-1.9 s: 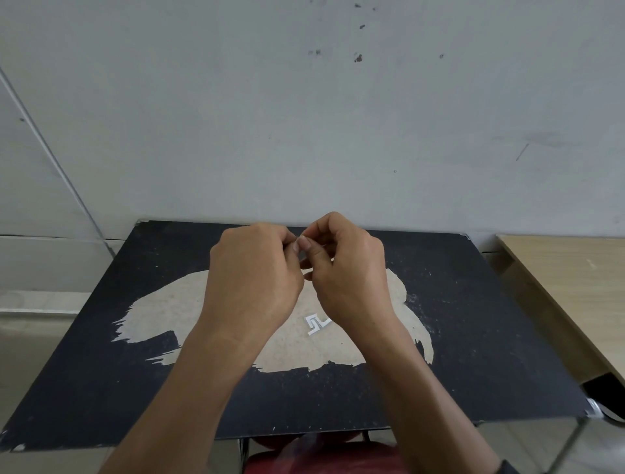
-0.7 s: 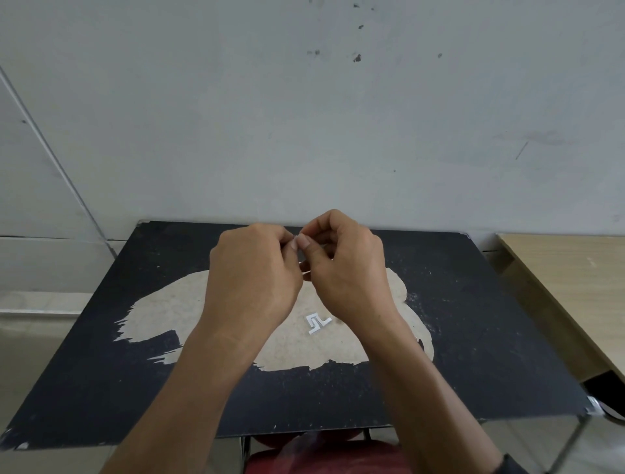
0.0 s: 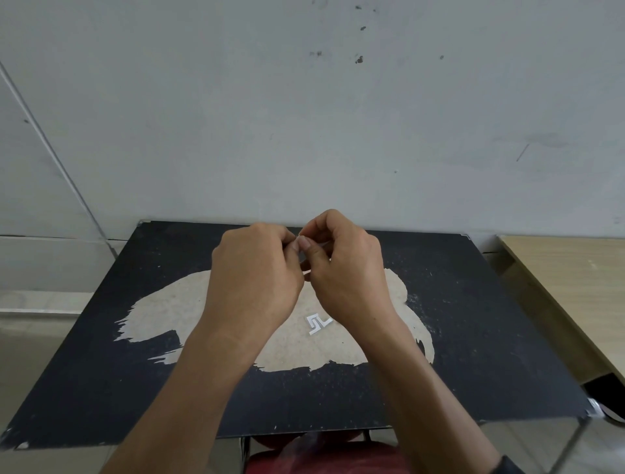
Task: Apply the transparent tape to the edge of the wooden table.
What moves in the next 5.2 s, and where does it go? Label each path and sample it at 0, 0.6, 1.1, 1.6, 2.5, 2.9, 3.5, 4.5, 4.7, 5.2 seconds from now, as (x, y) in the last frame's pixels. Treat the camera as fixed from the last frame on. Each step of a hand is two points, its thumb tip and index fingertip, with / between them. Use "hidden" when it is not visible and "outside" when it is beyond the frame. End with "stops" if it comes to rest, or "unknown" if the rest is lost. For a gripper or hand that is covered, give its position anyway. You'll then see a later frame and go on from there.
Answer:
clear L-shaped adhesive corner piece: (300, 248) (298, 248) (294, 249) (286, 241) (288, 246) (283, 249) (274, 244) (224, 325) (217, 341) (226, 347)
white L-shaped backing paper: hidden hidden hidden hidden hidden (285, 248) (283, 247) (263, 338) (253, 345) (276, 355)
left hand: (298, 232)/(302, 241) (297, 234)/(301, 243) (293, 236)/(298, 242) (280, 233)/(288, 241) (285, 239)/(294, 243) (273, 241)/(291, 250) (277, 243)/(284, 241) (225, 331)/(227, 328) (219, 344)/(218, 342) (226, 352)/(226, 350)
right hand: (306, 240)/(302, 243) (304, 241)/(302, 244) (300, 246)/(299, 248) (293, 236)/(286, 241) (295, 242)/(295, 247) (296, 243)/(295, 247) (297, 244)/(296, 246) (276, 338)/(272, 337) (263, 350)/(261, 347) (281, 352)/(277, 346)

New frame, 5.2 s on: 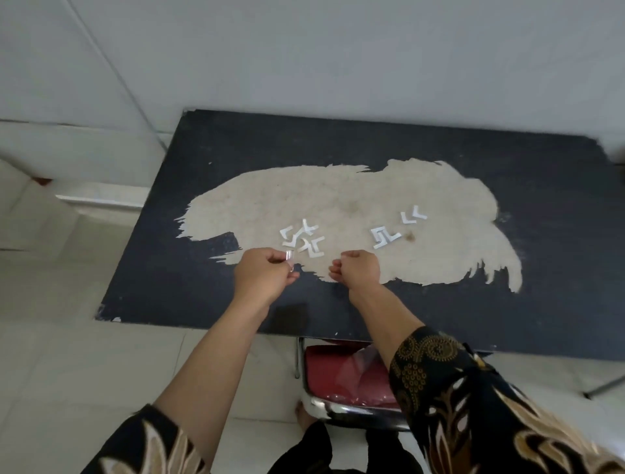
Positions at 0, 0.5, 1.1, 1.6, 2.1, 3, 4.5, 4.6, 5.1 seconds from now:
clear L-shaped adhesive corner piece: (289, 256) (501, 279) outside outside outside outside outside outside outside
white L-shaped backing paper: (345, 271) (385, 291) hidden hidden hidden hidden hidden hidden hidden
left hand: (289, 261)/(289, 259) (490, 277)/(502, 277) outside outside outside outside outside outside outside
right hand: (345, 264)/(340, 258) (520, 271)/(508, 281) outside outside outside outside outside outside outside

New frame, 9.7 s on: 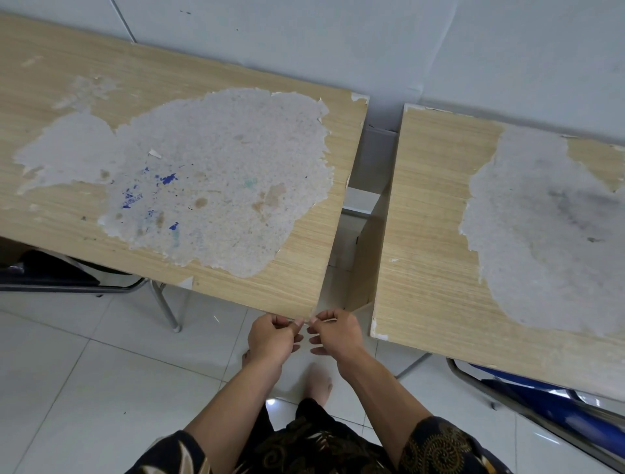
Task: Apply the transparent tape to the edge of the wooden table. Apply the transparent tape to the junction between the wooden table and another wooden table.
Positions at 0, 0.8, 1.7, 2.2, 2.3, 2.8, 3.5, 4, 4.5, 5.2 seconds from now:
left hand: (301, 319)/(290, 325) (300, 318)/(289, 324) (299, 317)/(288, 323) (301, 317)/(287, 325) (300, 317)/(288, 325) (301, 321)/(289, 328) (300, 316)/(293, 329) (289, 325)/(281, 331) (153, 306)/(149, 297) outside
right hand: (311, 317)/(316, 320) (314, 308)/(310, 318) (309, 316)/(309, 323) (312, 312)/(310, 321) (308, 316)/(310, 323) (307, 322)/(309, 328) (313, 308)/(310, 319) (312, 317)/(310, 326) (212, 293)/(235, 265) outside

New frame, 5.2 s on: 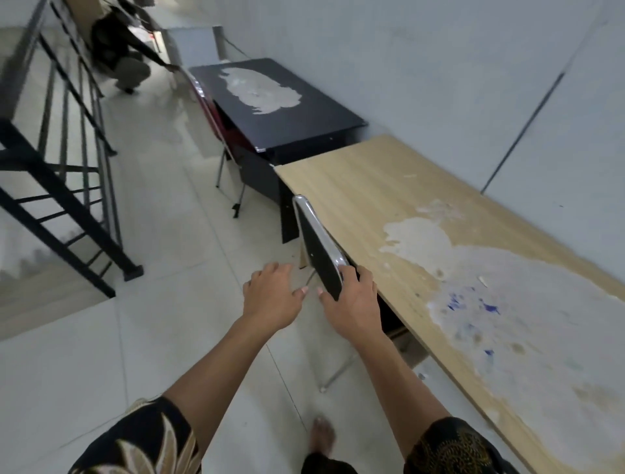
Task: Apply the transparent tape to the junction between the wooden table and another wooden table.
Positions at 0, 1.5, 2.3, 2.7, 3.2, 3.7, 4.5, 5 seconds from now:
left hand: (305, 283)/(290, 262) (195, 116)/(188, 113) (184, 76)/(181, 72) (200, 64)/(201, 61) (223, 70)/(228, 70) (233, 71)/(236, 72) (230, 68)/(234, 68) (226, 67)/(230, 67)
right hand: (320, 289)/(342, 265) (200, 122)/(216, 113) (192, 74)/(203, 73) (211, 66)/(226, 70) (228, 73)/(241, 79) (244, 79)/(250, 82) (252, 89)/(256, 90) (247, 90)/(253, 91)

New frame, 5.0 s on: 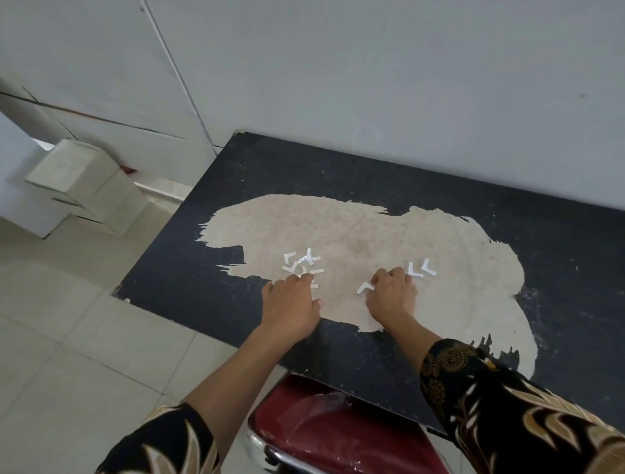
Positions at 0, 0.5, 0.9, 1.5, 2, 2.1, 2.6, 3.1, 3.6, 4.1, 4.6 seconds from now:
clear L-shaped adhesive corner piece: (373, 275) (379, 259) (417, 232) (487, 212) (537, 229) (555, 233) outside outside (622, 249) outside (619, 241)
left hand: (320, 294)/(311, 274) (335, 275)/(328, 253) (409, 237)/(410, 214) (480, 208)/(496, 187) (532, 219)/(541, 198) (547, 227)/(556, 204) outside outside (610, 244)/(616, 239) outside/(619, 239) (617, 229)/(611, 239)
right hand: (369, 287)/(376, 278) (382, 262)/(386, 257) (421, 233)/(429, 234) (471, 223)/(485, 206) (542, 240)/(533, 228) (560, 244)/(556, 236) outside outside outside outside outside

